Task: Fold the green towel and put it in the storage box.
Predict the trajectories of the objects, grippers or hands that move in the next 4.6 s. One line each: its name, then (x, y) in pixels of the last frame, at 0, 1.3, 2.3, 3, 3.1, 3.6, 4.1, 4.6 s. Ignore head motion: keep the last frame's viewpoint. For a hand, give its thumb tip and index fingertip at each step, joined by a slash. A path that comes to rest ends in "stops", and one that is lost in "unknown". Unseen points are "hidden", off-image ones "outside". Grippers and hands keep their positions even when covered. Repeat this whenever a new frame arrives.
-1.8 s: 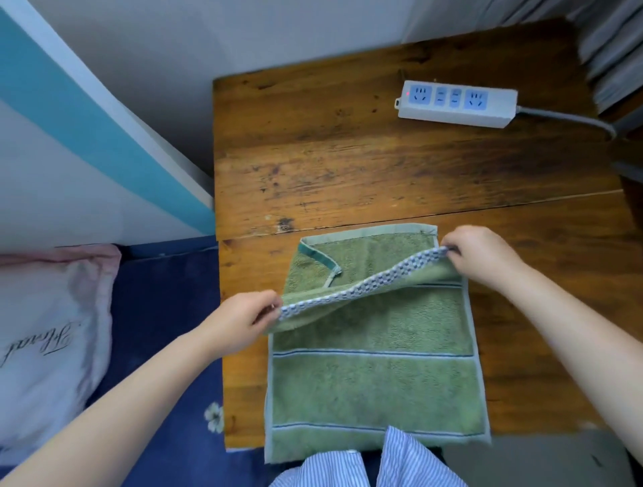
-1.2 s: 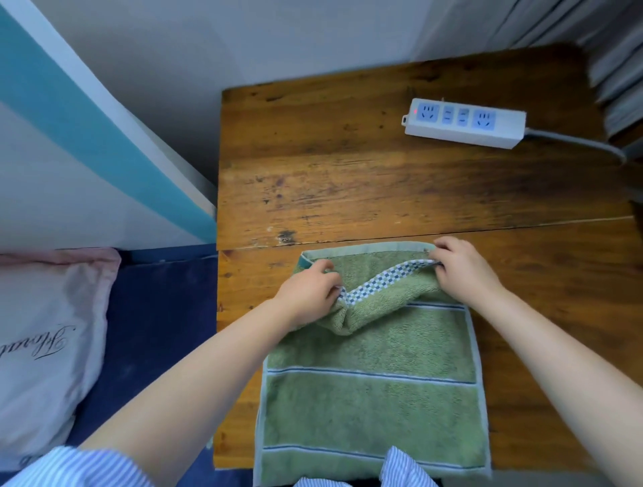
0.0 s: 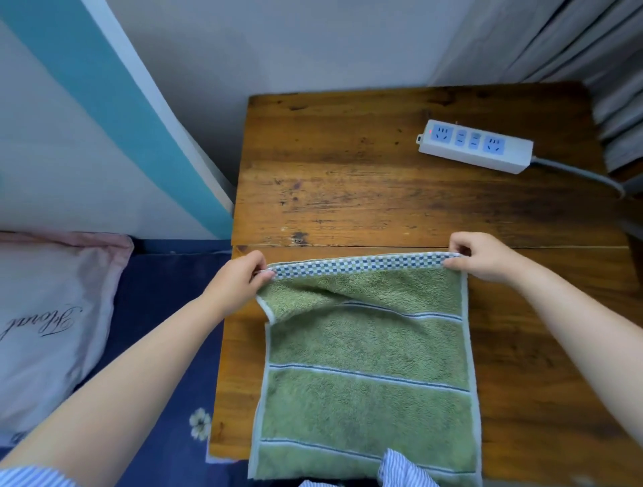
green striped towel: (367, 367) (375, 255) (365, 338) (347, 399) (348, 403) (348, 398) (363, 216) (347, 306)
left hand: (273, 267)/(264, 273) (155, 114)/(162, 113) (232, 369)/(220, 378) (222, 463)/(221, 463) (218, 474)/(220, 476) (239, 420)/(234, 423) (155, 195)/(155, 178) (236, 370)/(256, 364)
right hand: (441, 264)/(460, 260) outside (531, 441)/(522, 425) outside outside (466, 466)/(477, 465) (609, 235)/(608, 225) (466, 468)/(445, 443)

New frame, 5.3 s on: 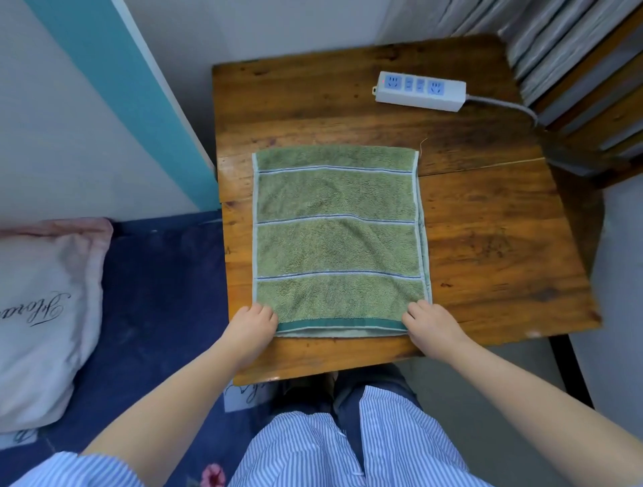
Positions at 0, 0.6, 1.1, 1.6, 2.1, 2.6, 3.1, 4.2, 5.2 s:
left hand: (261, 326)/(273, 311) (239, 357)/(251, 346) (271, 322)/(265, 319) (299, 180)/(289, 170) (313, 175)/(287, 162) (363, 215)/(344, 216) (378, 215)/(353, 214) (358, 262)/(333, 231) (287, 341)/(295, 327)
right hand: (428, 357)/(421, 339) (459, 347)/(438, 338) (421, 307)/(426, 317) (409, 165)/(415, 171) (416, 152)/(421, 155) (413, 195)/(429, 179) (418, 219)/(420, 225) (425, 256)/(433, 259) (417, 323)/(405, 322)

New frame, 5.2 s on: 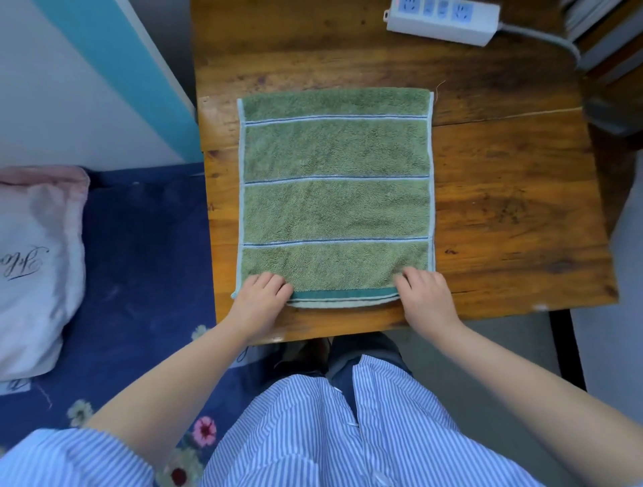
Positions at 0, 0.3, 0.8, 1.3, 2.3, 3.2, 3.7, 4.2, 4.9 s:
green striped towel: (337, 196) (335, 196) (339, 249) (351, 266) (344, 228) (338, 231) (331, 227) (285, 228) (289, 228)
left hand: (275, 306)/(284, 291) (258, 320)/(268, 295) (261, 318)/(260, 322) (252, 222)/(258, 221) (320, 249)/(302, 251) (355, 227)/(339, 192) (296, 221)/(280, 193) (178, 292)/(176, 285) (241, 264)/(230, 255)
right hand: (415, 292)/(402, 290) (425, 290)/(413, 288) (423, 314)/(436, 322) (435, 213)/(430, 211) (356, 259)/(360, 234) (420, 255)/(440, 250) (386, 218)/(388, 225) (243, 274)/(241, 237) (338, 300)/(300, 267)

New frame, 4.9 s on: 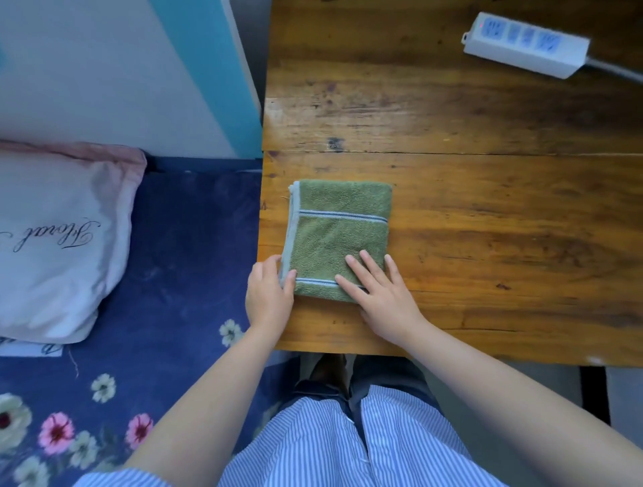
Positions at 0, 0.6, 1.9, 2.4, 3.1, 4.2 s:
green striped towel: (339, 239) (340, 232) outside outside outside outside
left hand: (287, 268)/(276, 257) (290, 273)/(304, 262) outside outside outside outside
right hand: (378, 318)/(344, 279) (376, 274)/(361, 261) outside outside outside outside

